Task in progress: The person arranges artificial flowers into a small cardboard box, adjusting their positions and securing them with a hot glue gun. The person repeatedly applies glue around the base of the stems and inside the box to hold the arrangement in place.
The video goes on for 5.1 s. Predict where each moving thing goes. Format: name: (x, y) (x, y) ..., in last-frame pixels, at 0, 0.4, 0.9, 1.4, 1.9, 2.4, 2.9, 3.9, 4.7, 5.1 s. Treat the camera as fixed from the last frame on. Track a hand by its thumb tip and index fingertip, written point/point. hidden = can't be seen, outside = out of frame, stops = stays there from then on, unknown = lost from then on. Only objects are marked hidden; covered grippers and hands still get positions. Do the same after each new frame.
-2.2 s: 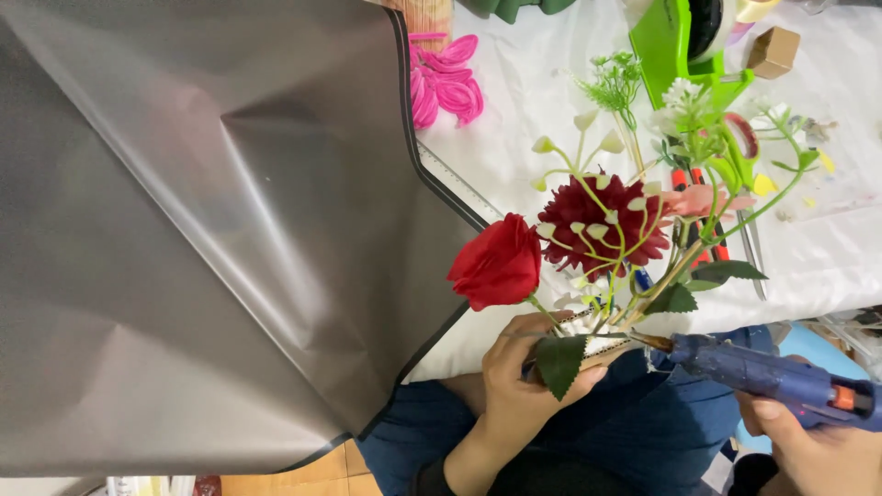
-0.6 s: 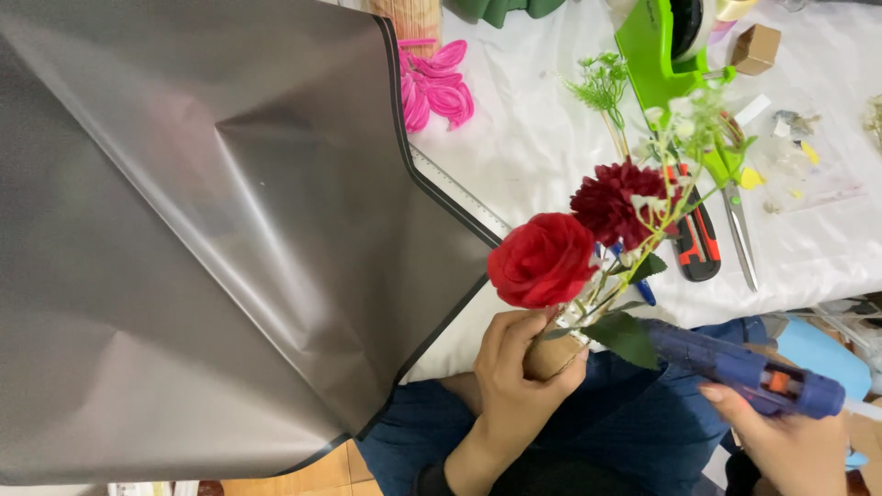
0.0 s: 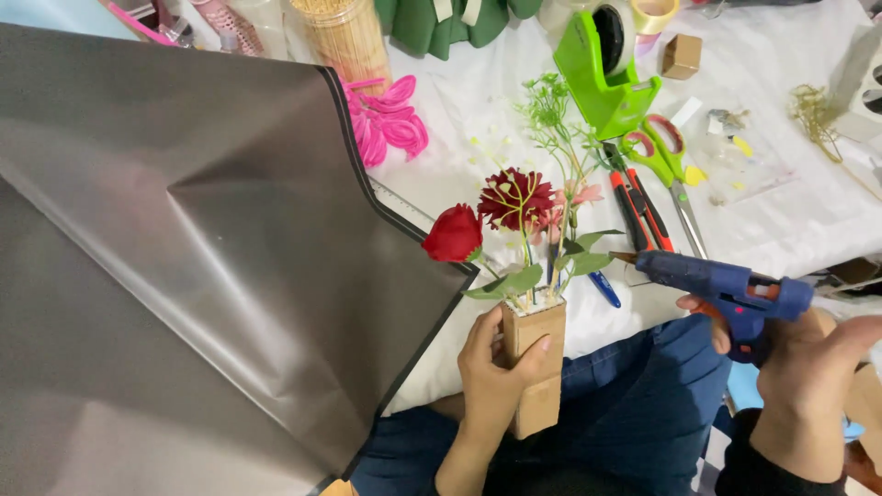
cardboard box with artificial flowers: (532, 306) (528, 297) (526, 285) (527, 274) (531, 273) (531, 273) (531, 273) (523, 279) (557, 322) (559, 332)
blue hot glue gun: (724, 292) (774, 287) (794, 280) (787, 279) (705, 279) (703, 286) (709, 318) (753, 297) (736, 366) (718, 375)
left hand: (545, 342)/(513, 307) (534, 329)/(503, 292) (528, 308)/(455, 270) (529, 288)/(471, 252) (519, 271)/(472, 227) (758, 240)/(757, 220) (777, 276)/(816, 250) (538, 318)/(481, 273) (564, 388)/(524, 359) (569, 387)/(527, 364)
right hand: (870, 316)/(723, 307) (803, 292)/(760, 286) (808, 289)/(761, 305) (796, 285)/(752, 313) (713, 297)/(728, 337) (695, 317)/(741, 316) (684, 341)/(736, 331) (751, 331)/(743, 309) (729, 388)/(731, 369) (698, 396)/(706, 379)

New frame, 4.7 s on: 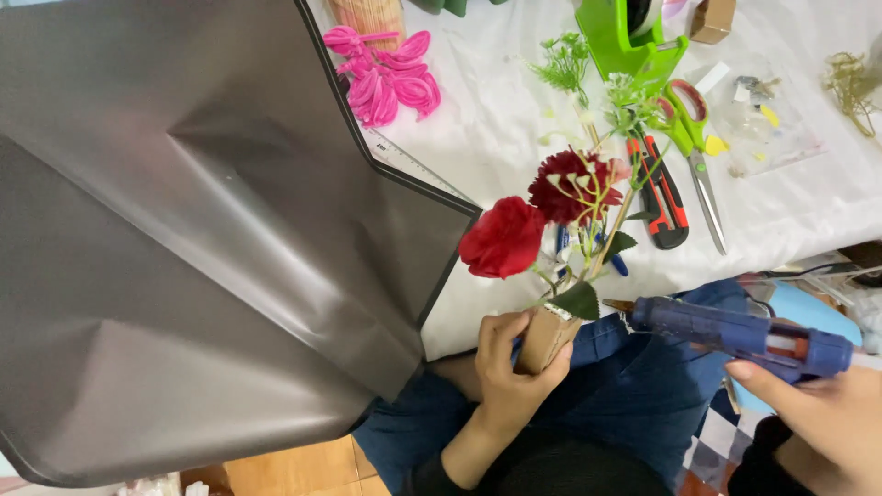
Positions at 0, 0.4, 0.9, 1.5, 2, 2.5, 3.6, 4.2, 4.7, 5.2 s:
cardboard box with artificial flowers: (562, 282) (564, 293) (569, 298) (570, 286) (569, 285) (572, 285) (594, 286) (597, 287) (608, 292) (603, 291)
blue hot glue gun: (741, 336) (722, 342) (714, 351) (730, 340) (735, 345) (719, 355) (739, 342) (738, 345) (741, 354) (732, 351)
left hand: (565, 347)/(527, 316) (570, 346)/(530, 321) (572, 345)/(532, 321) (569, 351)/(528, 319) (558, 342)/(537, 293) (547, 331)/(536, 286) (580, 356)/(551, 282) (575, 362)/(562, 296) (571, 356)/(575, 307) (566, 351)/(572, 309)
right hand: (733, 358)/(736, 339) (700, 362)/(710, 346) (692, 379)/(728, 352) (716, 361)/(735, 363) (717, 363)/(743, 369) (693, 373)/(714, 356) (714, 353)/(740, 357) (708, 354)/(712, 366) (719, 369)/(749, 380) (716, 369)/(737, 356)

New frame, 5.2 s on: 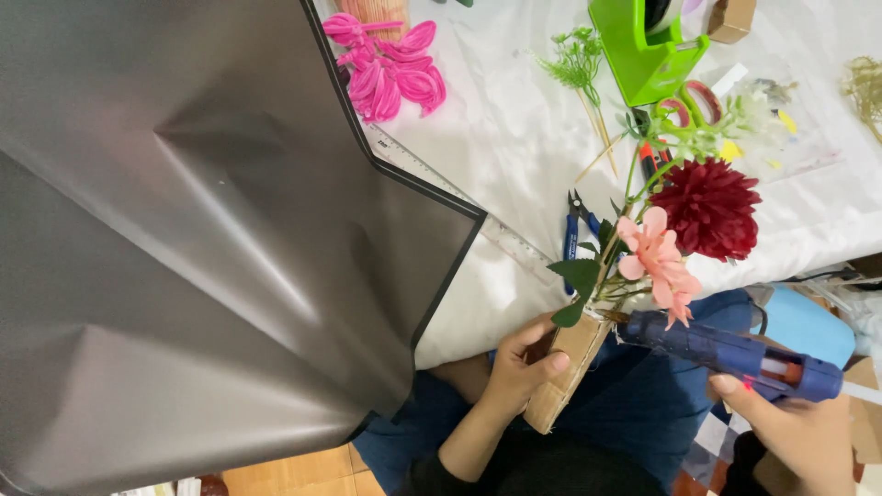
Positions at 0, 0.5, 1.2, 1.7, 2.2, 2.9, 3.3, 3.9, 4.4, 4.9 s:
cardboard box with artificial flowers: (606, 293) (602, 293) (605, 296) (604, 295) (604, 297) (599, 295) (583, 281) (535, 242) stops
blue hot glue gun: (733, 355) (719, 353) (728, 354) (729, 355) (734, 358) (720, 349) (751, 331) (716, 278) (692, 311) (708, 348)
left hand: (568, 355)/(574, 311) (592, 387)/(578, 311) (595, 376)/(579, 308) (596, 378)/(582, 310) (594, 377)/(583, 329) (589, 373)/(586, 327) (575, 352)/(568, 305) (532, 282)/(509, 260) (656, 309)/(673, 295) outside/(880, 323)
right hand: (717, 374)/(738, 361) (699, 371)/(713, 353) (707, 371)/(729, 352) (705, 371)/(729, 360) (708, 377)/(730, 353) (699, 366)/(716, 357) (729, 337)/(717, 342) (697, 292)/(673, 314) (677, 336)/(702, 355) (678, 348)/(680, 302)

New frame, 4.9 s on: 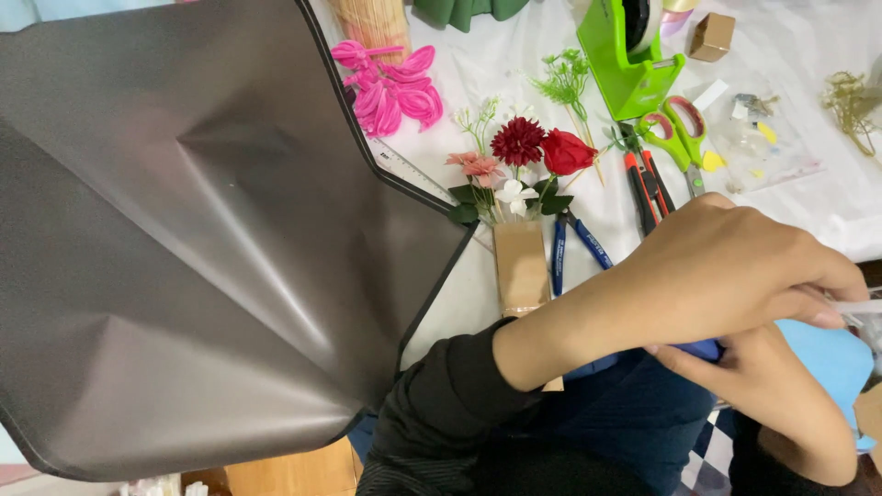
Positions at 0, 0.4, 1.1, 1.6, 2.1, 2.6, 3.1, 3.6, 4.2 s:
cardboard box with artificial flowers: (520, 242) (520, 242) (520, 242) (520, 242) (520, 242) (519, 243) (529, 252) (559, 274) (572, 291)
blue hot glue gun: (689, 350) (684, 352) (644, 314) (643, 309) (671, 288) (729, 279) (733, 299) (688, 367) (681, 384)
left hand: (831, 308)/(831, 315) (810, 310)/(826, 338) (690, 267)/(721, 247) (681, 263)/(687, 264) (510, 261)/(490, 228) (531, 280)/(479, 235) (526, 288)/(506, 259) (551, 337)/(520, 295) (546, 344)/(516, 318)
right hand: (659, 350)/(662, 306) (650, 352)/(655, 320) (636, 345)/(642, 303) (641, 343)/(651, 295) (671, 322)/(676, 312) (719, 296)/(708, 311) (729, 314)/(719, 323) (673, 399)/(680, 353) (644, 406)/(661, 368)

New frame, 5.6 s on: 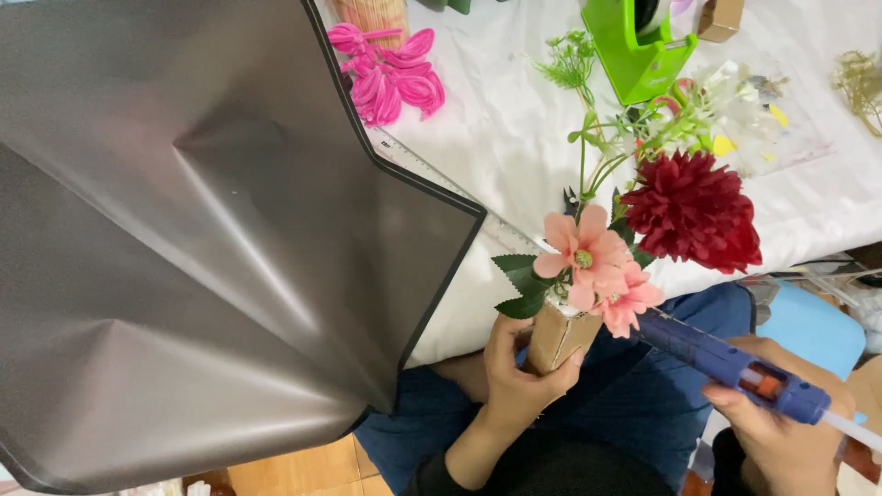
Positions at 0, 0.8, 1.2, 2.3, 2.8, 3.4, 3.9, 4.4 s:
cardboard box with artificial flowers: (593, 282) (598, 285) (599, 293) (610, 298) (614, 299) (608, 295) (594, 280) (598, 283)
blue hot glue gun: (728, 364) (736, 344) (736, 361) (735, 376) (760, 389) (769, 386) (762, 373) (763, 367)
left hand: (578, 354)/(539, 323) (571, 346)/(566, 298) (569, 353)/(571, 308) (579, 359)/(576, 307) (582, 362)/(573, 304) (579, 356)/(575, 304) (570, 343)/(546, 284) (572, 346)/(552, 292)
right hand: (697, 370)/(715, 361) (730, 356)/(717, 372) (718, 385)/(748, 375) (713, 403)/(753, 364) (736, 412)/(770, 406) (741, 396)/(770, 388) (745, 394)/(751, 387) (746, 386)/(748, 372)

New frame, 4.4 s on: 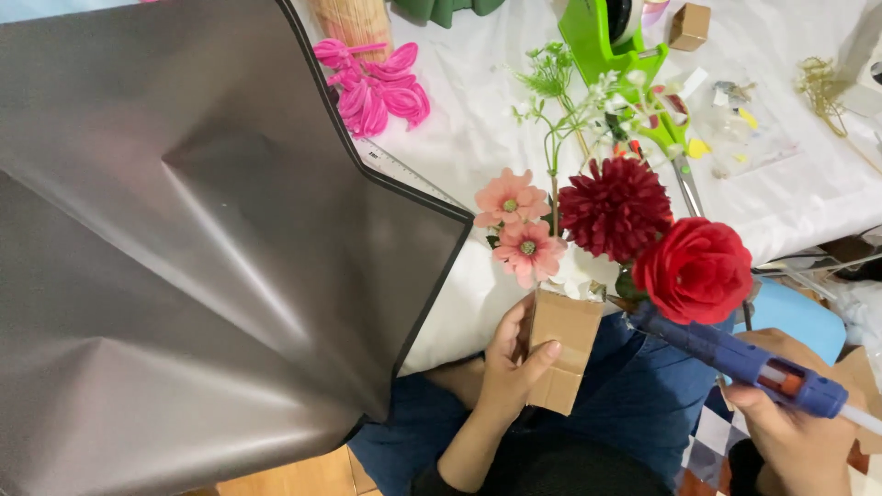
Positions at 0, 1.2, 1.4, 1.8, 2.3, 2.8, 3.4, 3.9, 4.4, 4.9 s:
cardboard box with artificial flowers: (579, 282) (551, 270) (559, 276) (567, 291) (576, 302) (577, 305) (580, 305) (582, 310) (579, 310) (557, 286)
blue hot glue gun: (737, 358) (791, 344) (744, 313) (726, 323) (734, 348) (747, 361) (732, 359) (723, 366) (718, 370) (719, 334)
left hand: (556, 346)/(536, 294) (546, 334)/(516, 288) (544, 337)/(531, 289) (537, 338)/(544, 289) (582, 382)/(566, 293) (583, 384)/(573, 300) (551, 364)/(584, 313) (571, 388)/(581, 336) (569, 386)/(577, 330) (564, 351)/(556, 299)
right hand: (721, 377)/(724, 364) (832, 373)/(746, 346) (785, 315)/(704, 331) (750, 336)/(695, 329) (747, 361)/(717, 346) (746, 377)/(727, 375) (743, 373)/(708, 363) (723, 376)/(713, 372) (709, 382)/(721, 378) (726, 351)/(730, 357)

